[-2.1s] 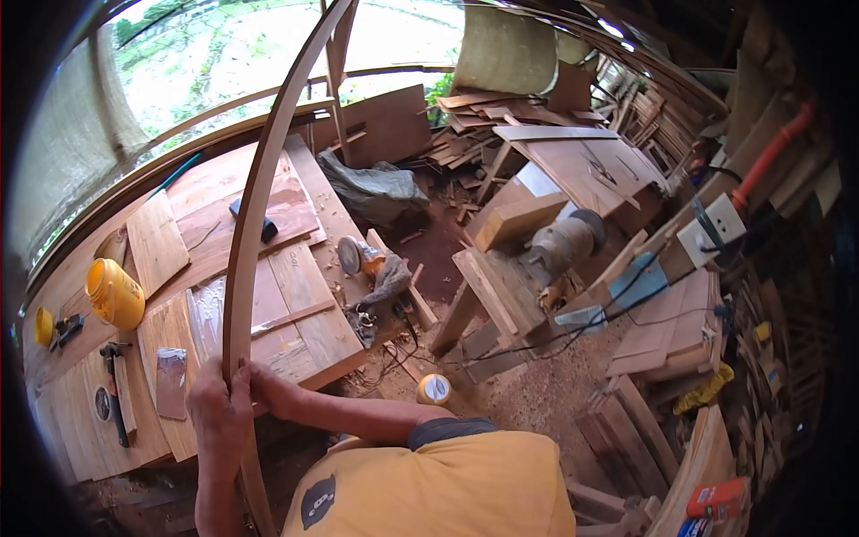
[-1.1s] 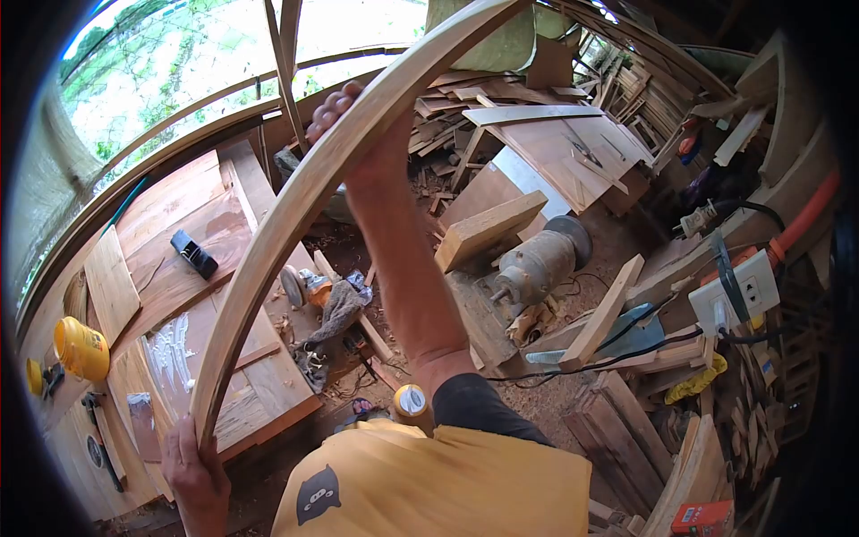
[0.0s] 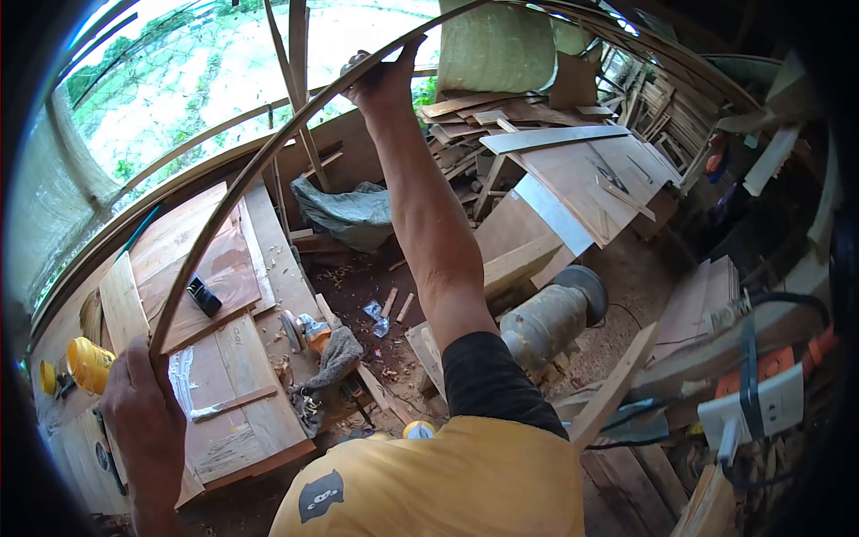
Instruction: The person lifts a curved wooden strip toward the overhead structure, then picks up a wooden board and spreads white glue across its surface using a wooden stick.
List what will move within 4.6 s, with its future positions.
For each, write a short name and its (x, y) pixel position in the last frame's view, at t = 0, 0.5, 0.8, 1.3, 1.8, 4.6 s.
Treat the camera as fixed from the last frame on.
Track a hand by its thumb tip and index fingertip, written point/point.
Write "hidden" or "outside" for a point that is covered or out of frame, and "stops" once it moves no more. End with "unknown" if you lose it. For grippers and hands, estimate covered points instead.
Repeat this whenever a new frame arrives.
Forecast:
long curved wooden strip: (311, 107) (312, 36) (334, 16) (198, 36) (210, 46) hidden
left hand: (153, 360)/(143, 345) (110, 197)/(106, 170) (191, 94)/(195, 80) unknown
right hand: (430, 37)/(372, 44) (478, 2)/outside (436, 5)/outside outside outside outside

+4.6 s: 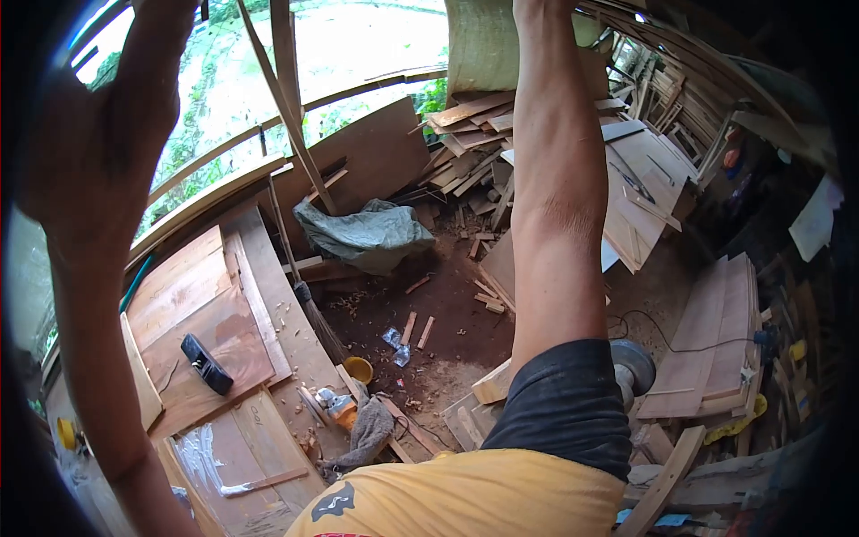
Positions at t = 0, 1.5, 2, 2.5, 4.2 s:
right hand: outside (259, 25)/(237, 16) unknown

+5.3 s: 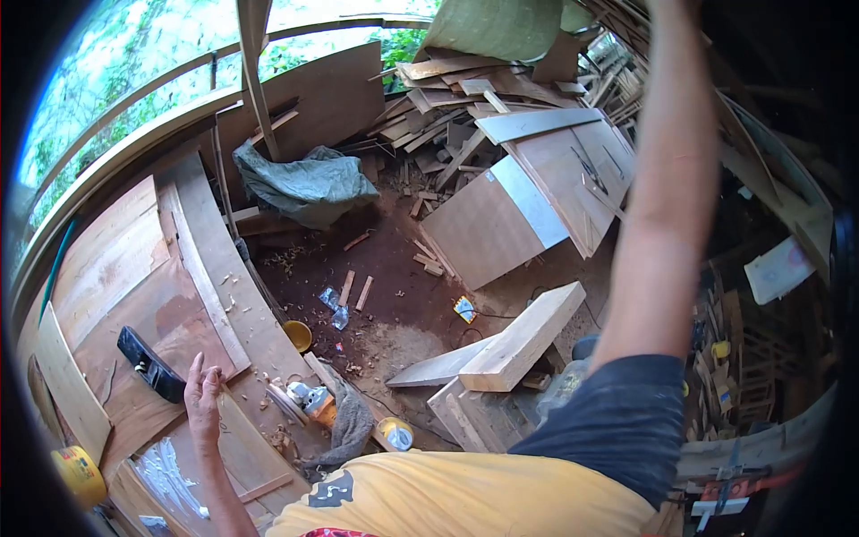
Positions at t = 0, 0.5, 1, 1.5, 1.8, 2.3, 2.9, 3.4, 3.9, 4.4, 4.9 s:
wooden glue spreading stick: (258, 491) (258, 491) (258, 491) (258, 491) (258, 491) (258, 491) (258, 491) (230, 490) (228, 502) stops
small brown glue-smeared plywood piece: (154, 526) (154, 526) (154, 526) (154, 526) (154, 526) (154, 526) (154, 526) (154, 526) (170, 534) outside hidden

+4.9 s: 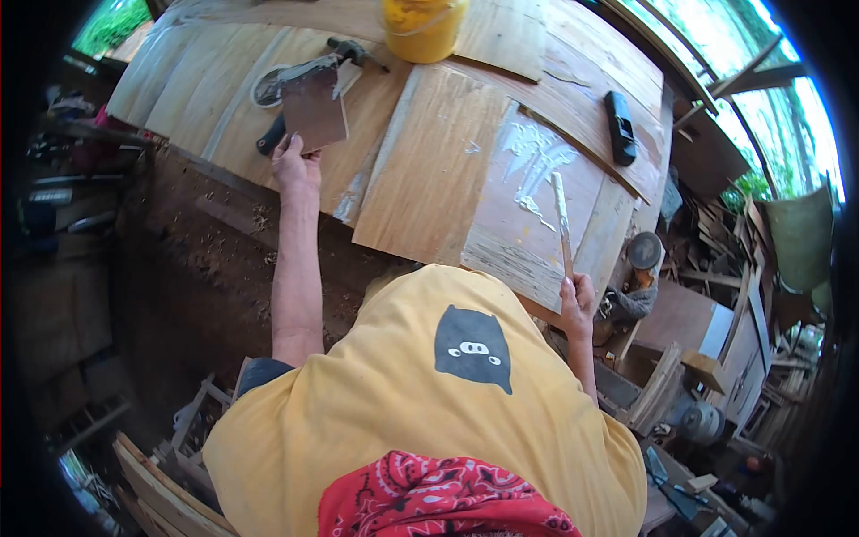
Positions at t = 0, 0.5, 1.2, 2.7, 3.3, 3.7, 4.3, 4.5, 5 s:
wooden glue spreading stick: (562, 230) (569, 231) (582, 200) (495, 175) (404, 220) (433, 237) (474, 261) (446, 249) (395, 212)
small brown glue-smeared plywood piece: (313, 103) (385, 110) (524, 244) (489, 260) stops
light wood-grain board: (431, 168) (431, 168) (431, 168) (412, 181) (410, 179) (413, 180) (400, 178) stops
left hand: (297, 133)/(294, 128) (354, 137)/(352, 132) (496, 259)/(492, 248) (338, 233)/(347, 223) (315, 235)/(339, 219) (318, 236)/(340, 224) (307, 228)/(327, 215) (310, 228)/(331, 217) (318, 234)/(339, 225)
right hand: (565, 281)/(565, 282) (575, 280)/(574, 281) (599, 246)/(597, 246) (543, 226)/(538, 233) (477, 256)/(480, 247) (511, 279)/(513, 271) (538, 296)/(540, 285) (515, 283)/(517, 273) (457, 239)/(460, 230)

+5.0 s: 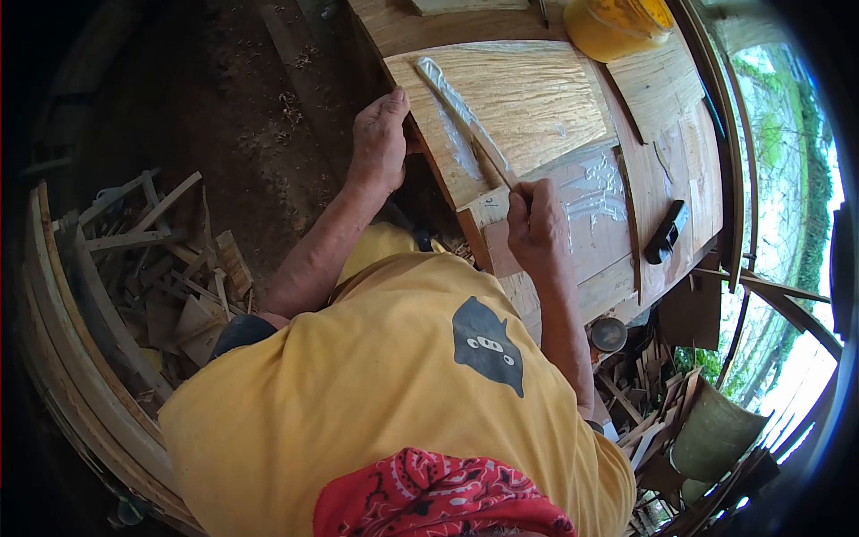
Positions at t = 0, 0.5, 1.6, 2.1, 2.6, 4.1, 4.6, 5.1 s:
wooden glue spreading stick: (474, 132) (484, 117) (458, 120) (492, 207) (494, 210) (512, 241) (501, 224) (496, 221)
right hand: (516, 201)/(525, 195) (521, 193)/(524, 200) (506, 179)/(507, 206) (521, 267)/(518, 290) (524, 271)/(522, 295) (537, 315)/(549, 319) (533, 301)/(544, 304) (533, 295)/(543, 298)

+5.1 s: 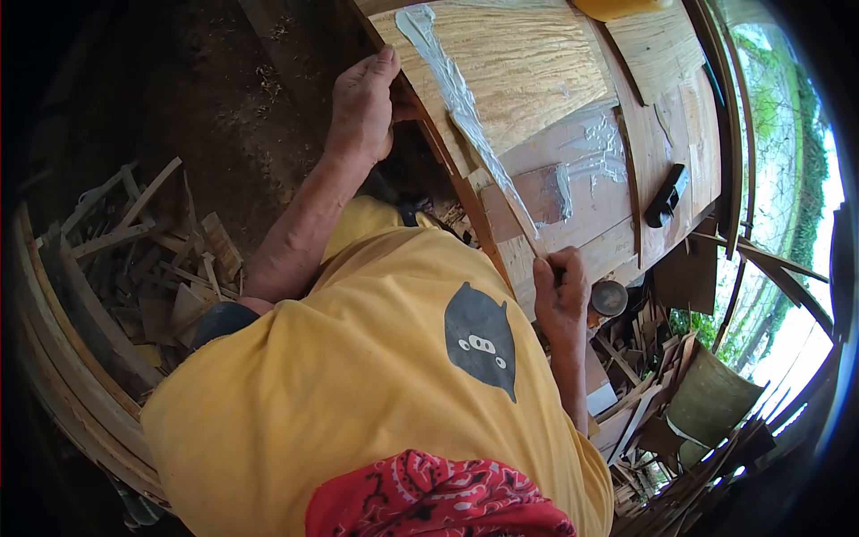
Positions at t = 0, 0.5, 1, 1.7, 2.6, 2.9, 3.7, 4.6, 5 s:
wooden glue spreading stick: (497, 184) (459, 91) (492, 73) (514, 77) (454, 90) (457, 85) (475, 115) (499, 157) (506, 165)
right hand: (539, 262)/(550, 266) (512, 172)/(527, 179) (523, 151)/(538, 160) (537, 151)/(550, 162) (507, 165)/(505, 192) (507, 158)/(508, 183) (517, 196)/(521, 220) (535, 234)/(528, 256) (535, 246)/(533, 265)

